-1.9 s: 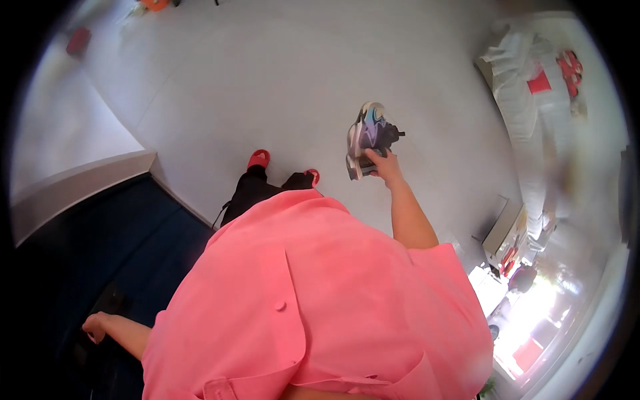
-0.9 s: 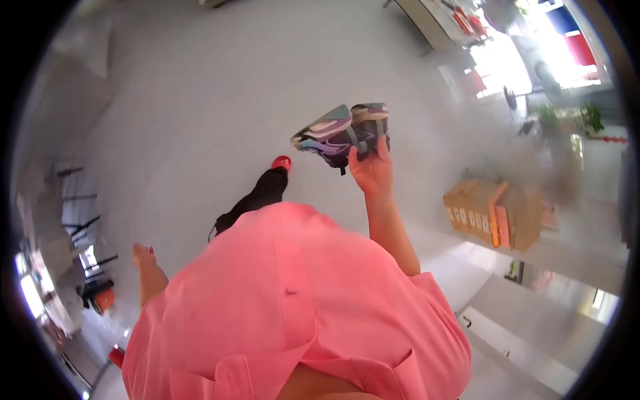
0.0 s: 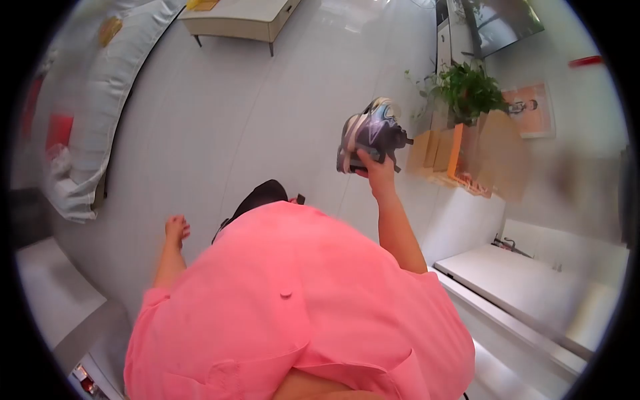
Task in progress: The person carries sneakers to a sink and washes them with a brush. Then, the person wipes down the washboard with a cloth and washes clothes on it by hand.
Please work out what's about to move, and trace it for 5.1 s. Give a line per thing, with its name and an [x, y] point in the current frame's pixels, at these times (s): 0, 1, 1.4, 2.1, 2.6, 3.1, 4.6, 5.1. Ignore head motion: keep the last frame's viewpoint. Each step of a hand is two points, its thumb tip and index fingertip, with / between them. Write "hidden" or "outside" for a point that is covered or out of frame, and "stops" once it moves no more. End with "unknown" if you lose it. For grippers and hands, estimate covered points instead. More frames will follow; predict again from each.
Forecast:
gray and purple sneaker with teal sole: [385, 135] [397, 11] outside outside outside outside outside outside
gray and purple sneaker with teal sole: [364, 136] [378, 8] outside outside outside outside outside outside
left hand: [180, 215]/[182, 218] [269, 25]/[267, 29] [256, 24]/[259, 26] outside outside outside outside outside
right hand: [359, 150]/[362, 146] [387, 21]/[384, 21] outside outside outside outside outside outside

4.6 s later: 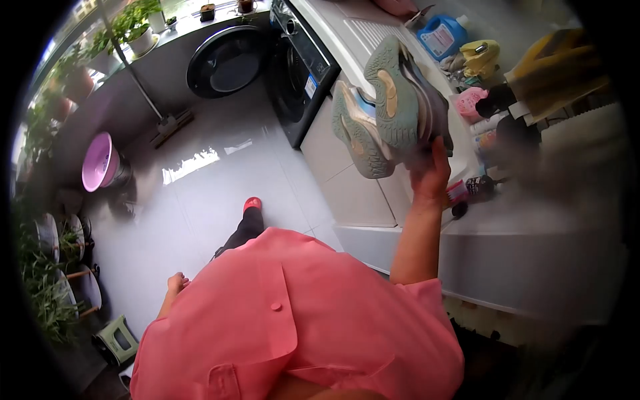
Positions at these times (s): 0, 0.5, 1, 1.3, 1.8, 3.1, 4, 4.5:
gray and purple sneaker with teal sole: [360, 130] [391, 104] [378, 124] [371, 140] [357, 153] [348, 159] [344, 173] [347, 163]
gray and purple sneaker with teal sole: [405, 98] [419, 84] [398, 116] [387, 136] [372, 137] [369, 153] [366, 172] [365, 169]
left hand: [184, 273]/[185, 275] [284, 80]/[287, 81] [362, 123]/[380, 107] [359, 132]/[371, 126] [346, 150]/[359, 150] [337, 157]/[348, 155] [333, 169]/[345, 169] [336, 161]/[351, 161]
right hand: [441, 139]/[423, 125] [439, 109]/[433, 108] [412, 138]/[401, 133] [397, 155]/[388, 152] [372, 148]/[386, 144] [367, 165]/[382, 158] [360, 180]/[373, 175] [364, 177]/[377, 177]

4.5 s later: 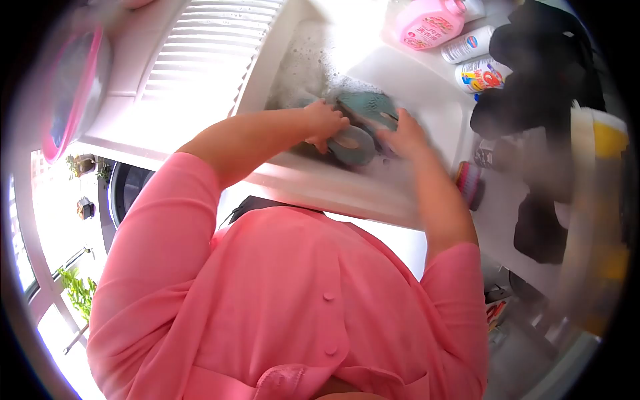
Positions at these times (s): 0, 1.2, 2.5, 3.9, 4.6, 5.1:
gray and purple sneaker with teal sole: [340, 141] [307, 108] [283, 102] [308, 96] [307, 83] [304, 78]
gray and purple sneaker with teal sole: [372, 113] [371, 126] [362, 109] [369, 134] stops
wooden brush with pink bristles: [467, 184] [467, 184] [467, 184] [467, 184] [452, 190] [441, 177]
left hand: [322, 159]/[341, 128] [326, 144]/[333, 114] [284, 135]/[281, 125] [304, 105]/[301, 111] [304, 94]/[304, 97] [305, 91]/[296, 93]
right hand: [382, 132]/[399, 110] [378, 135]/[392, 121] [385, 125]/[386, 104] [421, 168]/[433, 154] [437, 211]/[455, 208] [438, 206]/[449, 206]

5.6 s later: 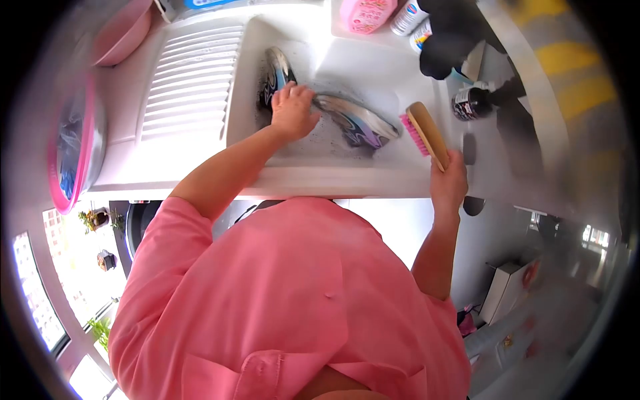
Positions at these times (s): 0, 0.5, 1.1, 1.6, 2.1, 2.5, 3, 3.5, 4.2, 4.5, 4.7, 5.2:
gray and purple sneaker with teal sole: [278, 80] [293, 90] [293, 90] [294, 88] [300, 89] [298, 84] [294, 89] stops
gray and purple sneaker with teal sole: [356, 122] [370, 129] [375, 135] [375, 135] [375, 135] [375, 135] [355, 125] [350, 125] [349, 109] [340, 120] stops
wooden brush with pink bristles: [426, 135] [416, 141] [414, 143] [412, 144] [410, 142] [410, 142] [410, 142] [410, 142] [409, 143] [409, 142] [408, 144] [440, 145]
left hand: [313, 110]/[307, 90] [349, 136]/[354, 115] [328, 129]/[328, 117] [277, 119]/[286, 105] [284, 114]/[294, 99] [311, 112]/[307, 95] [349, 115]/[338, 102] [340, 131]/[342, 108] [346, 120]/[336, 100] [311, 104]/[312, 95] [297, 105]/[286, 104] [266, 145]/[262, 126]
right hand: [437, 158]/[447, 152] [431, 168]/[440, 160] [428, 169]/[437, 162] [427, 169]/[436, 163] [427, 168]/[435, 163] [427, 169]/[435, 164] [427, 168]/[434, 166] [427, 170]/[433, 166] [426, 170]/[433, 163] [424, 169]/[433, 164] [421, 169]/[431, 162] [435, 170]/[448, 171]

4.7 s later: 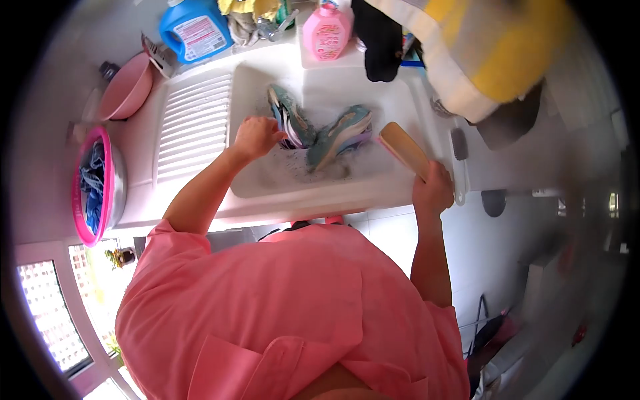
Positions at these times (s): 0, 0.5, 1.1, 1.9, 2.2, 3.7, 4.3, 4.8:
wooden brush with pink bristles: [405, 151] [437, 145] [438, 144] hidden hidden [431, 141] stops
chrome faucet draped with yellow towel: [252, 10] [252, 10] [252, 10] outside outside outside outside outside
left hand: [284, 132]/[275, 133] [261, 175]/[256, 157] [271, 181]/[266, 157] [266, 85]/[273, 83] [272, 79]/[276, 75] [283, 107]/[292, 104] [254, 146]/[237, 134] [198, 183]/[180, 174]
right hand: [421, 173]/[429, 164] [433, 172]/[448, 170] [428, 163]/[440, 153] [275, 32]/[279, 25] [267, 43]/[273, 36] [278, 115]/[272, 121] [281, 127]/[284, 109] [224, 13]/outside

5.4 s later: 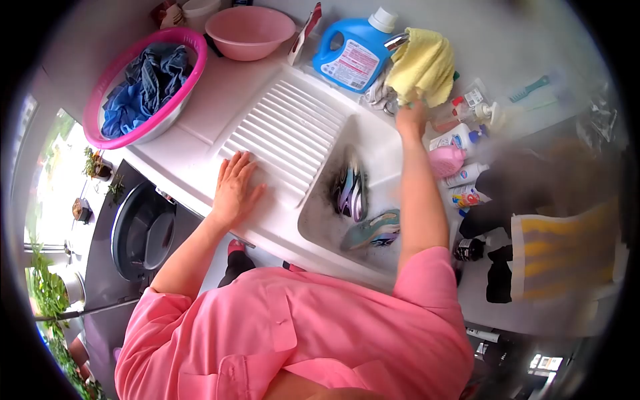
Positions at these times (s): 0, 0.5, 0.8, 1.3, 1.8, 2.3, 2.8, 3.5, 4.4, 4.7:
white-gray wiping cloth: [380, 95] [380, 95] [380, 95] [380, 95] [380, 95] [378, 92] [347, 107] [294, 135] [259, 88] [309, 93]
left hand: [260, 187]/[255, 164] [260, 187]/[254, 162] [263, 188]/[256, 162] [272, 151]/[254, 116] [314, 130]/[311, 103] [278, 155]/[281, 124] [273, 148]/[274, 114] [240, 119]/[237, 105] [196, 157]/[196, 129] [196, 159]/[193, 128]
right hand: [406, 103]/[412, 99] [402, 129]/[409, 123] [372, 136]/[384, 122] [386, 133]/[399, 119] [309, 104]/[316, 95] [362, 103]/[374, 92] [343, 105]/[354, 97] [278, 149]/[285, 132] [246, 97]/[260, 79] [298, 102]/[307, 88]

